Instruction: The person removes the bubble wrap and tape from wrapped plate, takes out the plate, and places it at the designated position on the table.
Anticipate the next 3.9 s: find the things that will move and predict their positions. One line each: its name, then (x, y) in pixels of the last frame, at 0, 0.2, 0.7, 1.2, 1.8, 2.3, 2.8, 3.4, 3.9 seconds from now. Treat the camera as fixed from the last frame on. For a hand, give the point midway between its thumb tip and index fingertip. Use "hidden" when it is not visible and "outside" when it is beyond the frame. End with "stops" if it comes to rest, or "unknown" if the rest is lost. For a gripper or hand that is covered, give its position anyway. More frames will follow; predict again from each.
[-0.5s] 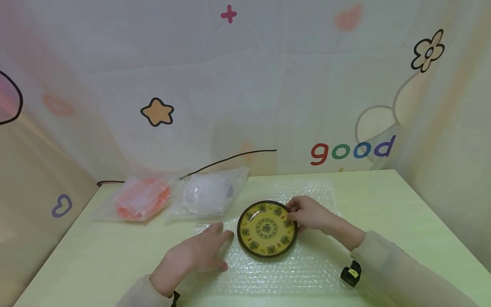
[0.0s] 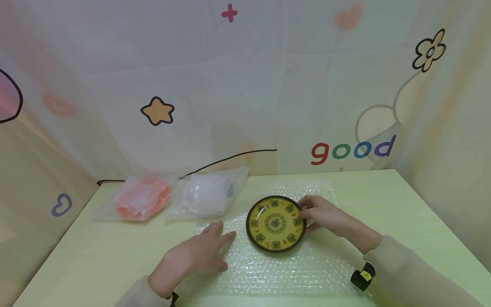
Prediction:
yellow patterned plate with dark rim: (276, 223) (281, 218) (300, 206) (315, 200) (333, 193) (350, 189) (361, 190) (367, 191) (365, 192)
right hand: (295, 208) (301, 205) (319, 199) (334, 197) (350, 194) (360, 194) (369, 196) (376, 196) (384, 194)

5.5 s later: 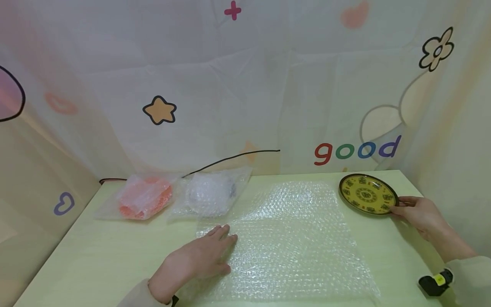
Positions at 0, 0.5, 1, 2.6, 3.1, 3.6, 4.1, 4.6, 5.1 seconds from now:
right hand: (388, 199) (387, 197) (375, 197) (326, 217) (319, 223) (313, 230) (309, 237) (309, 244) (308, 243)

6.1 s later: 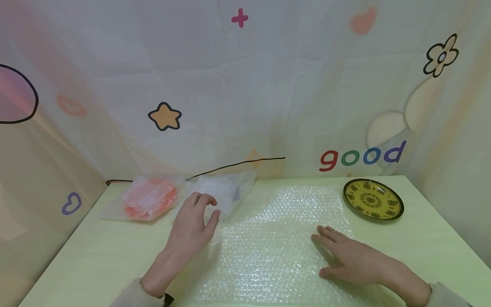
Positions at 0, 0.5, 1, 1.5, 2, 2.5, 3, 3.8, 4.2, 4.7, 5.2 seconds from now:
white plate in bubble wrap: (216, 196) (216, 196) (216, 196) (216, 198) (214, 200) (212, 205) (209, 209) (205, 214) stops
left hand: (221, 205) (209, 199) (202, 202) (203, 206) (200, 211) (198, 216) (197, 222) (196, 226) (190, 211) (187, 200) (187, 203)

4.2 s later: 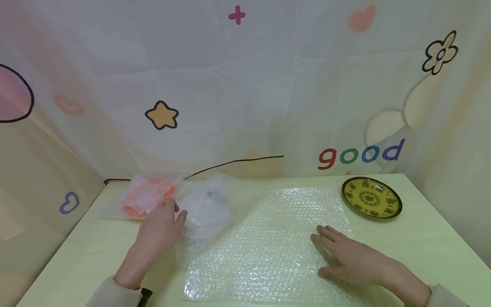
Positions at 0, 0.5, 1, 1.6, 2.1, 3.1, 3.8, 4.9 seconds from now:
white plate in bubble wrap: (204, 214) (204, 214) (204, 214) (203, 215) (202, 217) (194, 215) (182, 211) (166, 207)
left hand: (188, 210) (185, 200) (186, 202) (187, 206) (187, 210) (178, 200) (168, 197) (152, 192)

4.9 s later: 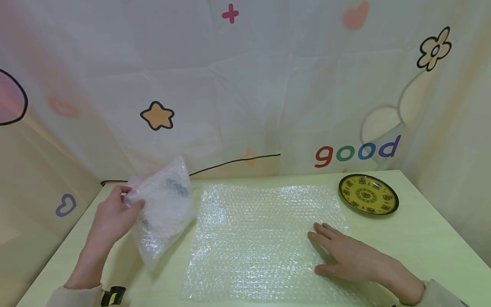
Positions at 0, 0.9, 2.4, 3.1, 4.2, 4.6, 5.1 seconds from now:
white plate in bubble wrap: (163, 207) (180, 211) (206, 231) (218, 234) (234, 237) (243, 236) (251, 237)
left hand: (148, 193) (165, 194) (194, 209) (203, 211) (212, 226) (222, 229) (231, 230)

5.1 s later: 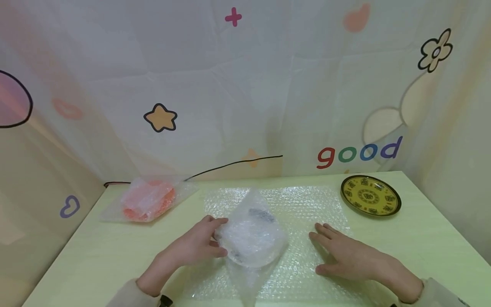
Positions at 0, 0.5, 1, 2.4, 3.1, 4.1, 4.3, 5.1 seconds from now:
white plate in bubble wrap: (253, 237) (261, 237) (269, 237) (275, 235) stops
left hand: (233, 230) (240, 230) (246, 231) (253, 224) (266, 230) unknown

